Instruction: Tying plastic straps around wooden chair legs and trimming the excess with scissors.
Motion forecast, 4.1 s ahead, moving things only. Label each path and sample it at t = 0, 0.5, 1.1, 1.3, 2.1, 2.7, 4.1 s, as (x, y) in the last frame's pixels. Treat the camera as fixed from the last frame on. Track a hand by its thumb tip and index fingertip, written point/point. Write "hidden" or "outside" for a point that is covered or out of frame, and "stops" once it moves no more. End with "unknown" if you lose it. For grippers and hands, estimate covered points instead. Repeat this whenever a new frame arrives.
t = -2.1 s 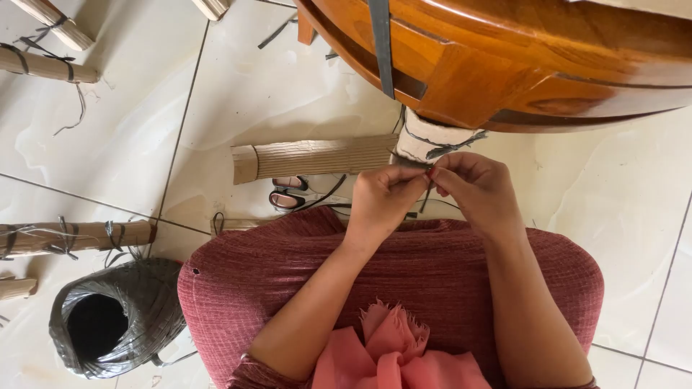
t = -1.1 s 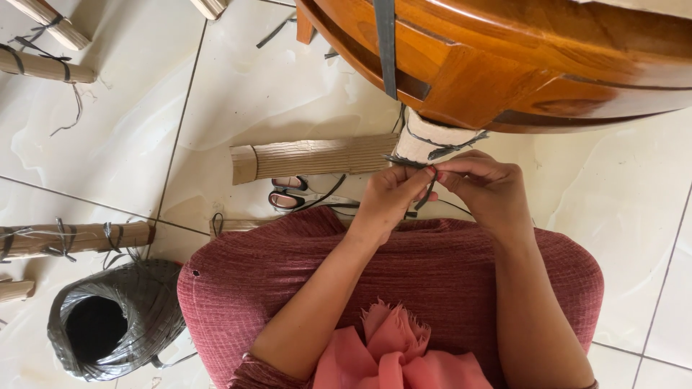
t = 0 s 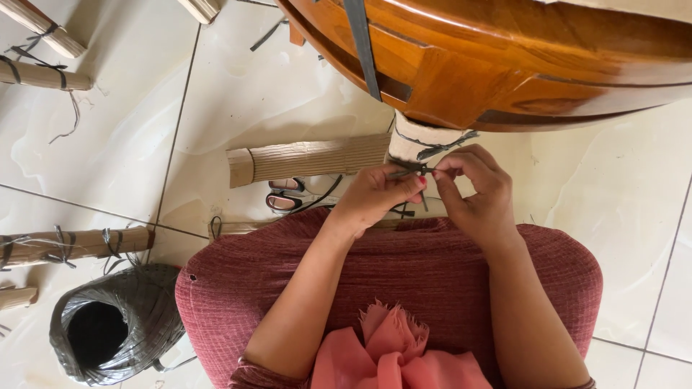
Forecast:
dark plastic strap piece: (419, 169) (421, 164) (416, 120) stops
dark plastic strap piece: (432, 198) (432, 198) (402, 199) (393, 197) (467, 170) (429, 163) (387, 190)
left hand: (429, 179)/(425, 181) (408, 183)/(409, 190) (401, 259)/(388, 253) (401, 304)/(405, 299) (405, 260)/(395, 270) (371, 167)/(378, 147) (386, 175)/(396, 163)
right hand: (439, 168)/(440, 172) (446, 158)/(450, 160) (442, 195)/(441, 188) (424, 201)/(421, 204) (496, 184)/(492, 187) (438, 152)/(442, 155) (408, 174)/(411, 177)

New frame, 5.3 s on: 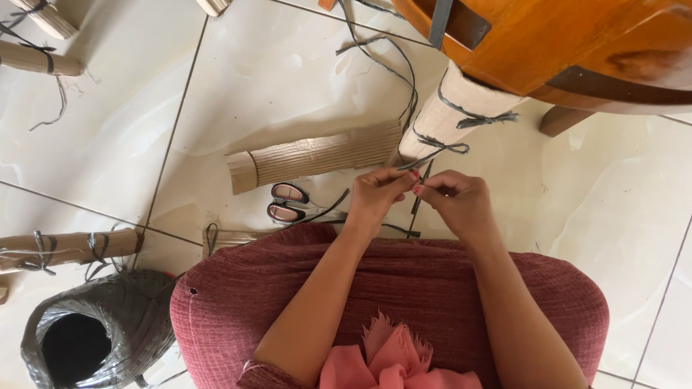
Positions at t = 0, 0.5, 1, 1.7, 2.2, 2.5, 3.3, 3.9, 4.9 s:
dark plastic strap piece: (419, 184) (421, 180) (421, 176) (421, 172) (418, 179) (419, 178) (420, 161) (436, 161) (433, 174)
left hand: (418, 172)/(411, 170) (423, 176)/(418, 167) (420, 177)/(416, 172) (408, 172)/(409, 158) (406, 185)/(409, 181) (413, 183)/(411, 183) (397, 168)/(404, 170) (429, 166)/(423, 165) (433, 164)/(429, 162)
right hand: (417, 186)/(423, 186) (431, 178)/(444, 169) (422, 181)/(421, 176) (420, 177)/(422, 174) (422, 184)/(419, 179) (431, 183)/(429, 184) (455, 147)/(453, 153) (458, 167)/(456, 167) (432, 181)/(432, 171)

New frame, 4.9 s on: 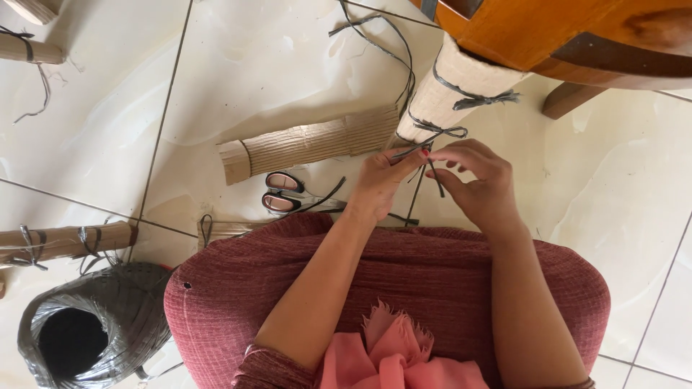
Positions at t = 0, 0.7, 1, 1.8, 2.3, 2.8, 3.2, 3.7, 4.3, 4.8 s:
dark plastic strap piece: (430, 160) (422, 149) (419, 147) (423, 149) (424, 150) (417, 146) (417, 145) (407, 142) stops
left hand: (429, 149)/(426, 148) (424, 156)/(425, 156) (421, 157)/(423, 157) (418, 155)/(417, 158) (420, 154)/(419, 157) (404, 151)/(414, 163) (404, 149)/(414, 162) (422, 275)/(394, 275) (420, 303)/(410, 291) (408, 275)/(399, 270)
right hand: (428, 167)/(429, 156) (431, 145)/(429, 147) (431, 154)/(426, 149) (434, 148)/(432, 161) (432, 152)/(429, 163) (443, 142)/(441, 148) (446, 136)/(442, 143) (384, 195)/(387, 201) (331, 194)/(336, 193) (376, 199)/(374, 194)

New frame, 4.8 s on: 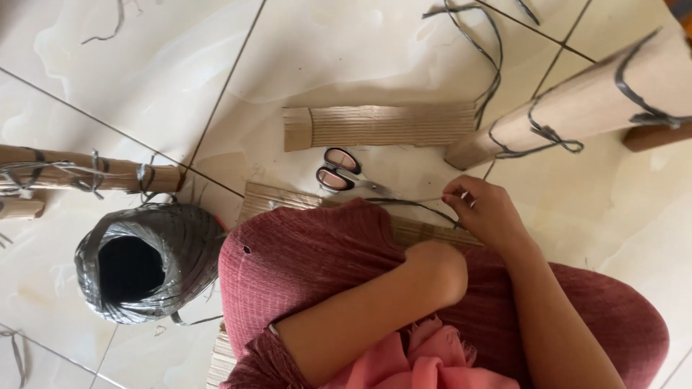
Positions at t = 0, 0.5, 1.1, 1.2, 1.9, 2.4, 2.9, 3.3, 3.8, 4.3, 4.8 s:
dark plastic strap piece: (416, 204) (402, 201) (605, 169) (605, 158) (521, 165) (491, 187) (485, 177) (476, 179) (479, 165) stops
left hand: (456, 279)/(447, 272) (466, 290)/(453, 291) (451, 192)/(431, 202) (450, 171)/(440, 167) (454, 150)/(458, 144) (488, 167)/(477, 164) (498, 170)/(481, 167) (488, 171)/(474, 167) (480, 165)/(470, 165) (495, 168)/(482, 168) (486, 172)/(476, 152)
right hand: (448, 198)/(446, 192) (430, 206)/(434, 204) (603, 176)/(603, 178) (602, 163)/(601, 164) (517, 158)/(513, 163) (499, 193)/(495, 190) (482, 191)/(483, 193) (489, 177)/(492, 172) (494, 172)/(493, 168) (486, 168)/(493, 168) (488, 172)/(490, 168)

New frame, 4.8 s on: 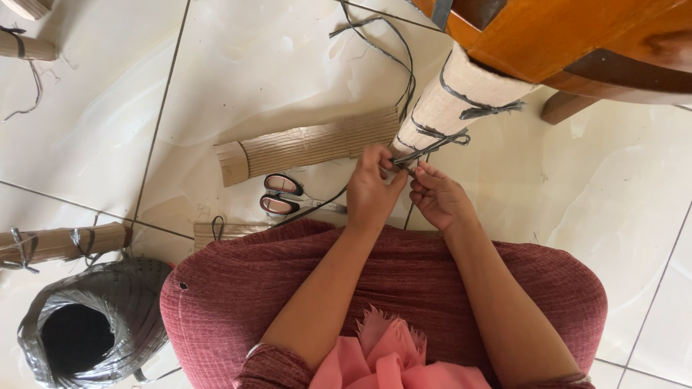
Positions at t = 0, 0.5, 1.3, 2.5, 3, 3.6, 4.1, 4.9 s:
left hand: (402, 174)/(387, 157) (392, 179)/(392, 180) (376, 167)/(384, 175) (408, 165)/(404, 164) (413, 170)/(405, 166) (413, 172)/(405, 166) (411, 173)/(405, 168) (406, 170)/(403, 166)
right hand: (416, 171)/(418, 166) (406, 178)/(409, 178) (421, 160)/(422, 162) (427, 172)/(430, 169) (409, 184)/(410, 183) (414, 174)/(417, 169) (410, 171)/(414, 162) (406, 171)/(410, 170)

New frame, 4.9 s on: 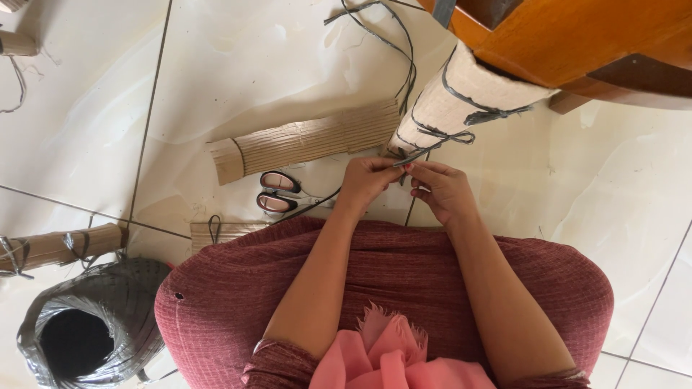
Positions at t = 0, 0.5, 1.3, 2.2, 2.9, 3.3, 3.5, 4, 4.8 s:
wooden chair wrapped in cardboard: (564, 41) (564, 41) (564, 41) (564, 41) (564, 41) (564, 41) (564, 41) outside outside
left hand: (406, 167)/(402, 163) (405, 166)/(400, 163) (405, 172)/(404, 165) (399, 166)/(401, 171) (392, 163)/(398, 171) (396, 202)/(395, 199) (418, 241)/(419, 234) (489, 160)/(456, 93) (410, 153)/(396, 112)
right hand: (406, 167)/(411, 165) (407, 165)/(412, 165) (410, 171)/(414, 166) (422, 166)/(423, 165) (426, 153)/(431, 154) (440, 192)/(442, 175) (460, 197)/(463, 184) outside (662, 161)/(650, 128)

